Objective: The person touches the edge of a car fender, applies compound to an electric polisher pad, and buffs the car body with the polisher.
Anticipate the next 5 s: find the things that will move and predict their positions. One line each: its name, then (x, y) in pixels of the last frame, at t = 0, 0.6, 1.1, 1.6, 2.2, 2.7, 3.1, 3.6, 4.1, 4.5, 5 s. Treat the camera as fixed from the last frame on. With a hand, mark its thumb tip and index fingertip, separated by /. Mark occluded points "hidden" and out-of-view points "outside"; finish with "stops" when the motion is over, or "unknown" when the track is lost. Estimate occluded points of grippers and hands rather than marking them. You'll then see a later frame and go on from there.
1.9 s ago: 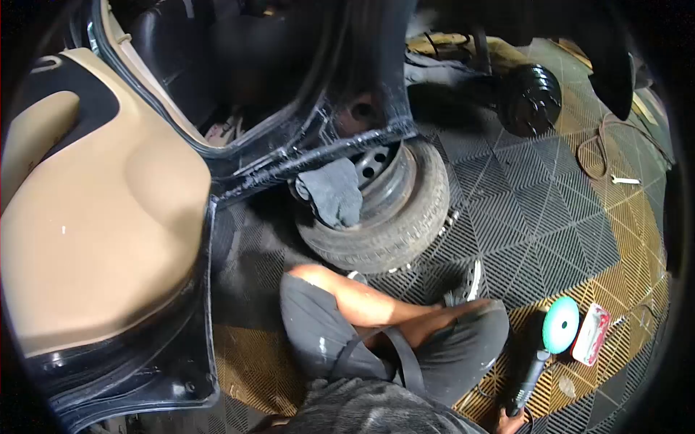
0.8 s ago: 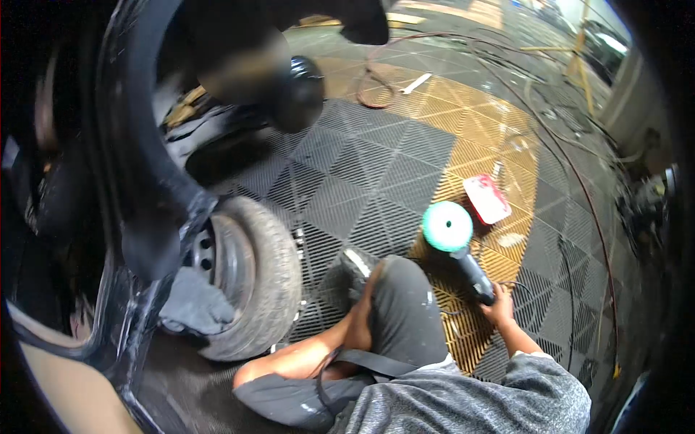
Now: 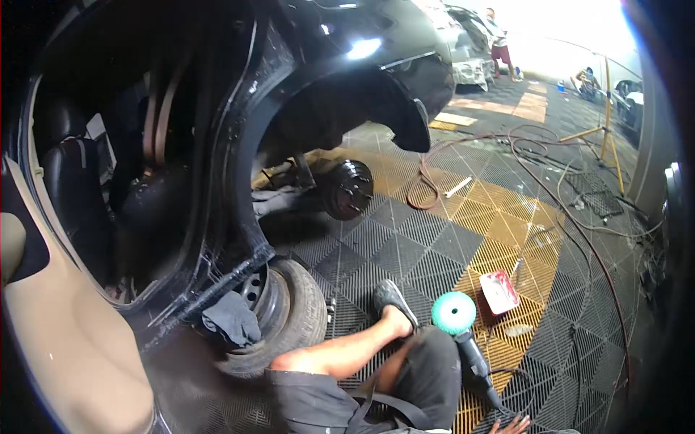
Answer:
left hand: (410, 307)/(414, 295) (293, 361)/(292, 355) (271, 304)/(309, 307) (285, 278)/(329, 271) (235, 277)/(255, 261) (232, 288)/(254, 264) (241, 284)/(269, 269) (225, 293)/(254, 271) (217, 294)/(244, 270) (218, 295)/(243, 272) (216, 302)/(237, 280)
right hand: (503, 411)/(524, 405) (523, 365)/(535, 362) (546, 288)/(550, 291) (506, 311)/(517, 302) (508, 312)/(519, 293) (501, 313)/(505, 298) (501, 305)/(504, 300) (330, 54)/(322, 28) (287, 26)/(285, 11) (307, 62)/(301, 43) (440, 163)/(433, 146)

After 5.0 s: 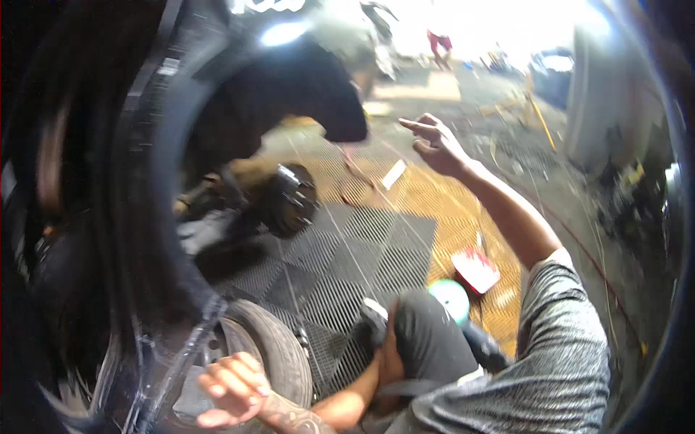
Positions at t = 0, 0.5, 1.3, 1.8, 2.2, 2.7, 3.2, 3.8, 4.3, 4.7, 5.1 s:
left hand: (205, 426)/(220, 388) (245, 407)/(265, 352) outside/(246, 403) outside/(247, 413) outside/(262, 404) outside/(267, 397) outside/(268, 396) outside/(287, 386) outside/(295, 385) (259, 433)/(296, 379) (268, 429)/(304, 373)
right hand: (417, 149)/(405, 131) (475, 280)/(470, 280) (229, 149)/(204, 94) (233, 289)/(182, 239) (258, 319)/(211, 292) (218, 161)/(201, 87) (223, 182)/(181, 127) (221, 150)/(184, 93) (230, 145)/(190, 86) (232, 147)/(191, 89) (224, 162)/(190, 95)

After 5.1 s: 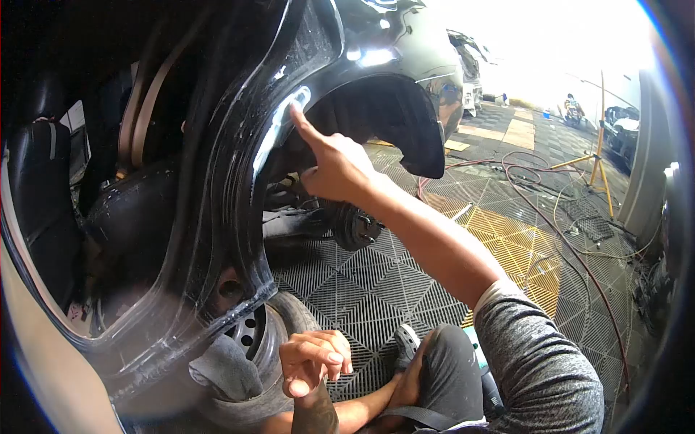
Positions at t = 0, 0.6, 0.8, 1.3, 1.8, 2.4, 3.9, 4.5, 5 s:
electric polisher with green pad: (484, 375) (484, 375) (484, 375) (484, 375) (484, 375) (484, 375) (486, 368) (499, 322) (352, 241)
left hand: (289, 397)/(340, 358) (277, 398)/(322, 346) (278, 395)/(323, 341) (284, 403)/(325, 348) (276, 406)/(324, 353) (278, 412)/(336, 356) (429, 361)/(433, 317) (472, 359)/(468, 339) (417, 277)/(385, 253)
right hand: (317, 167)/(297, 102) (320, 155)/(308, 91) (321, 163)/(306, 97) (301, 197)/(270, 136) (294, 216)/(254, 161) (295, 256)/(247, 228) (483, 400)/(499, 377) (505, 374)/(502, 346) (412, 328)/(411, 286)

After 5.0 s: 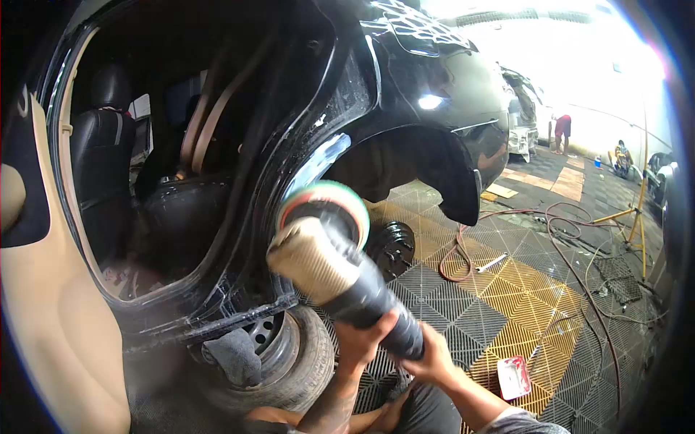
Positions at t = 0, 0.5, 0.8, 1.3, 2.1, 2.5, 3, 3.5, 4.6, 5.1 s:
electric polisher with green pad: (339, 271) (394, 173) (368, 188) (333, 240) (306, 276) (305, 306) (297, 310) (296, 290) (325, 229) (333, 222)
left hand: (397, 313)/(379, 288) (422, 119)/(406, 96) (388, 134)/(385, 124) (327, 204)/(322, 188) (307, 263)/(302, 248) (304, 307)/(297, 297) (306, 310)/(302, 299) (294, 288)/(289, 272) (330, 190)/(332, 176) (325, 186)/(327, 173)
right hand: (396, 358)/(406, 322) (405, 267)/(409, 263) (397, 274)/(401, 269) (378, 306)/(380, 292) (369, 315)/(368, 306) (365, 329)/(364, 319) (336, 354)/(335, 306) (333, 334)/(328, 284) (343, 276)/(364, 214) (343, 273)/(362, 211)

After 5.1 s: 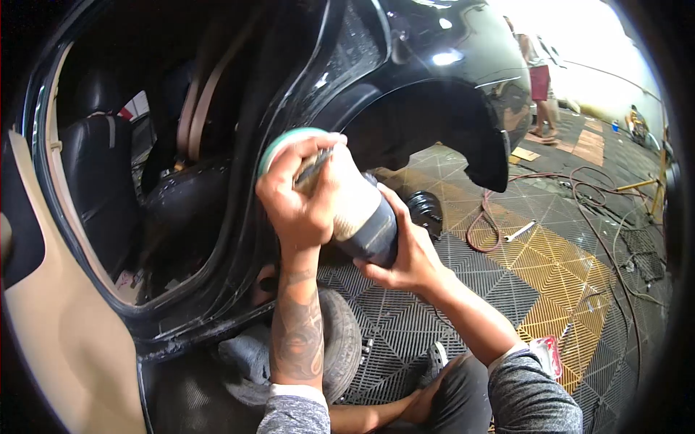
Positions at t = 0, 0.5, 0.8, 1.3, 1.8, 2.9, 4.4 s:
electric polisher with green pad: (347, 206) (440, 126) (461, 113) (461, 54) (460, 43) (448, 37) (445, 41)
left hand: (333, 159)/(334, 141) (452, 72)/(413, 28) (468, 60)/(448, 17) (464, 13)/outside (450, 1)/outside outside outside
right hand: (366, 264)/(385, 185) (432, 174)/(460, 110) (457, 134)/(477, 85) (450, 39)/(461, 14) (440, 31)/(449, 0) (433, 24)/outside (433, 32)/outside

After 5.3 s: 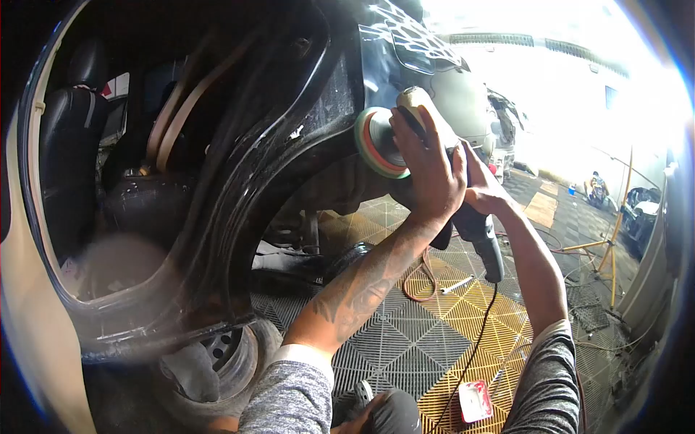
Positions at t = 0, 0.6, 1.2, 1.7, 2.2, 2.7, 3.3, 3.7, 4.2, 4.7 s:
electric polisher with green pad: (440, 171) (446, 170) (447, 165) (445, 155) (439, 149) (438, 145) (444, 169) (415, 188) (402, 190) (374, 203)
right hand: (447, 189)/(454, 131) (454, 189)/(454, 129) (450, 180)/(450, 125) (447, 174)/(446, 116) (446, 176)/(445, 118) (443, 164)/(446, 110) (449, 187)/(456, 133) (426, 224)/(435, 159) (416, 230)/(428, 169) (385, 252)/(404, 186)

